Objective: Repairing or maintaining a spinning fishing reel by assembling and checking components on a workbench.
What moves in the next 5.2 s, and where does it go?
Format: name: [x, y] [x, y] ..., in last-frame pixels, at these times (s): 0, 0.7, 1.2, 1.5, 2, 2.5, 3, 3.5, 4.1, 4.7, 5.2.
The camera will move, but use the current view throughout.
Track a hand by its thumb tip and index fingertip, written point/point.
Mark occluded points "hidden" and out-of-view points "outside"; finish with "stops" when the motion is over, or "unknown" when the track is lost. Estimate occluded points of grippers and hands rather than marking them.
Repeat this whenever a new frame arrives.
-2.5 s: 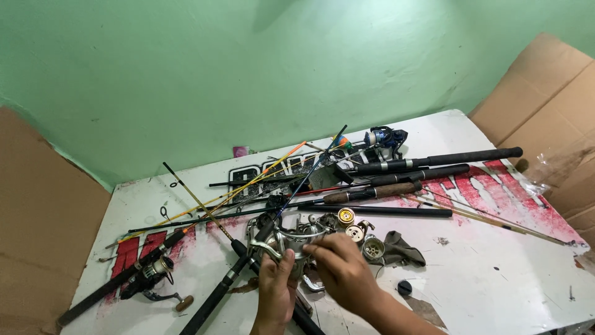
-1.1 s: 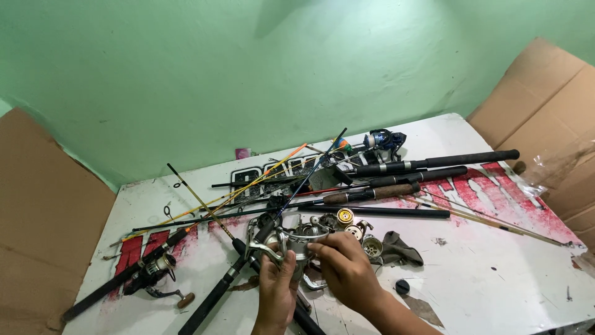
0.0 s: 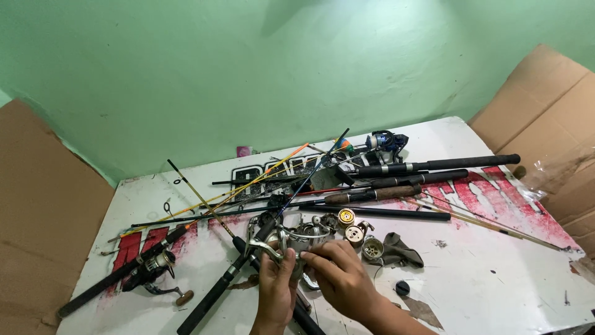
left hand: [289, 255]/[290, 247] [293, 257]/[289, 245] [293, 258]/[288, 247] [293, 259]/[287, 247] [297, 260]/[285, 243] [298, 261]/[284, 244] [304, 263]/[287, 245] [294, 260]/[288, 247] [285, 257]/[285, 242] [288, 257]/[291, 246] [297, 259]/[288, 244]
right hand: [308, 266]/[303, 257] [309, 266]/[302, 257] [309, 261]/[304, 257] [316, 257]/[306, 249] [317, 255]/[309, 248] [319, 255]/[311, 246] [312, 259]/[308, 251] [314, 256]/[306, 253] [309, 264]/[306, 261] stops

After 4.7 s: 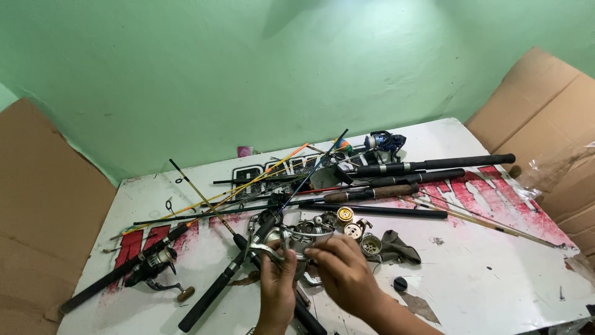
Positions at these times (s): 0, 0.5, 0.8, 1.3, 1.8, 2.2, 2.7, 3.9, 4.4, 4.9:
left hand: [288, 256]/[291, 245] [297, 258]/[288, 243] [299, 259]/[289, 243] [304, 262]/[290, 244] [302, 260]/[291, 245] [301, 258]/[292, 244] [302, 260]/[292, 245] [299, 258]/[289, 245] [296, 255]/[291, 243] [298, 249]/[286, 238]
right hand: [314, 259]/[309, 255] [310, 259]/[306, 257] [310, 259]/[305, 255] [312, 259]/[307, 253] [315, 256]/[309, 249] [307, 265]/[302, 255] [308, 263]/[305, 256] [307, 260]/[307, 256] [312, 257]/[309, 250] [318, 248]/[309, 245]

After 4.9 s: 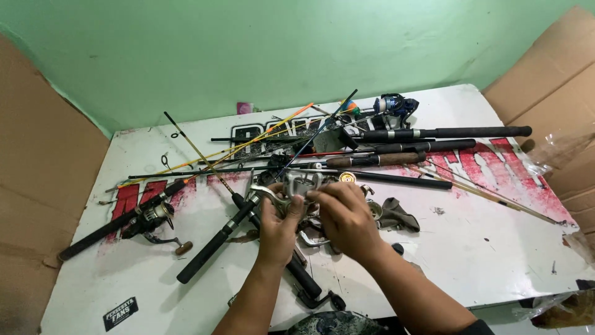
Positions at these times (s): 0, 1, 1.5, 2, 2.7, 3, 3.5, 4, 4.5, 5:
silver spinning reel body: [296, 190] [290, 192] [292, 193] [292, 199] [295, 207] [298, 206] [302, 223] stops
left hand: [301, 199]/[289, 188] [284, 190]/[280, 178] [303, 205]/[286, 184] [306, 212]/[287, 192] [312, 218]/[295, 199] [314, 220]/[297, 199] [314, 240]/[308, 211] [309, 239]/[308, 213] [304, 237]/[298, 209] [303, 227]/[302, 204]
right hand: [321, 199]/[311, 196] [348, 187]/[342, 182] [352, 179]/[345, 173] [332, 193]/[320, 191] [324, 203]/[318, 193] [332, 196]/[327, 191] [345, 215]/[329, 215] [330, 234]/[325, 223] [342, 222]/[340, 215] [323, 227]/[315, 221]

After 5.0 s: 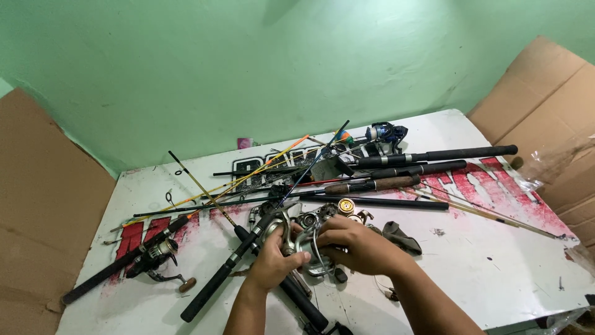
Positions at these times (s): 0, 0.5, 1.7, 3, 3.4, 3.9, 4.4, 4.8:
silver spinning reel body: [303, 248] [300, 250] [290, 227] [284, 229] [284, 234] [288, 235] [290, 240] [289, 235]
left hand: [304, 256]/[302, 232] [302, 257]/[302, 234] [289, 232]/[282, 222] [284, 239]/[270, 225] [283, 244]/[278, 231] [284, 246]/[279, 231] [272, 237]/[291, 225] [288, 240]/[275, 223]
right hand: [323, 255]/[315, 249] [324, 255]/[318, 250] [313, 237]/[302, 232] [318, 231]/[309, 223] [306, 254]/[300, 241] [309, 251]/[301, 237] [306, 250]/[302, 240] [306, 257]/[297, 247]

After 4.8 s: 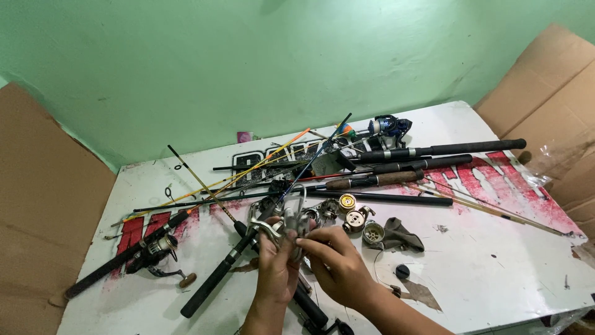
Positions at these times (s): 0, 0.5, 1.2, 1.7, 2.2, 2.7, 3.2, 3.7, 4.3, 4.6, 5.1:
left hand: [290, 235]/[278, 218] [282, 230]/[281, 222] [280, 231]/[280, 223] [289, 232]/[284, 213] [283, 233]/[291, 218] [280, 232]/[289, 216] [281, 236]/[292, 219] [267, 230]/[281, 216] [271, 231]/[281, 213] [288, 231]/[279, 219] [289, 236]/[279, 220]
right hand: [308, 253]/[299, 242] [308, 250]/[297, 242] [310, 247]/[304, 239] [312, 244]/[305, 234] [309, 242]/[302, 234] [310, 249]/[304, 240] [319, 236]/[312, 232] [330, 229]/[318, 222] [331, 223]/[320, 219] [344, 235]/[331, 227] [342, 234]/[333, 226]

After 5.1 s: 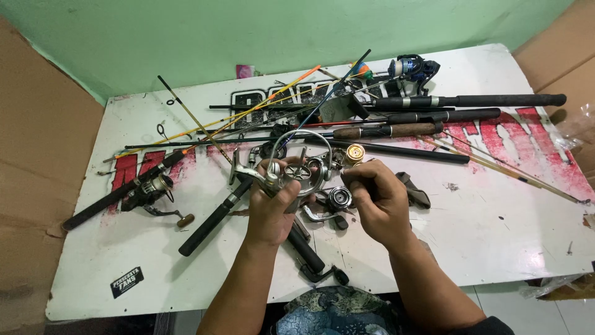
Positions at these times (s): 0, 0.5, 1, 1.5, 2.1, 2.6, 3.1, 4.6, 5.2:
silver spinning reel body: [291, 176] [290, 175] [301, 184] [305, 189] [301, 194] [298, 192] [296, 185] stops
left hand: [292, 182]/[282, 163] [293, 186]/[283, 167] [323, 202]/[303, 180] [316, 207]/[303, 179] [312, 214]/[305, 185] [310, 209]/[299, 179] [301, 202]/[292, 173] [290, 194]/[287, 162] [287, 189]/[288, 165]
right hand: [351, 183]/[342, 175] [351, 184]/[343, 170] [328, 176]/[320, 168] [348, 173]/[342, 159] [347, 179]/[346, 172] [322, 203]/[317, 193] [317, 199]/[314, 191] [315, 206]/[306, 193] [317, 200]/[310, 190]

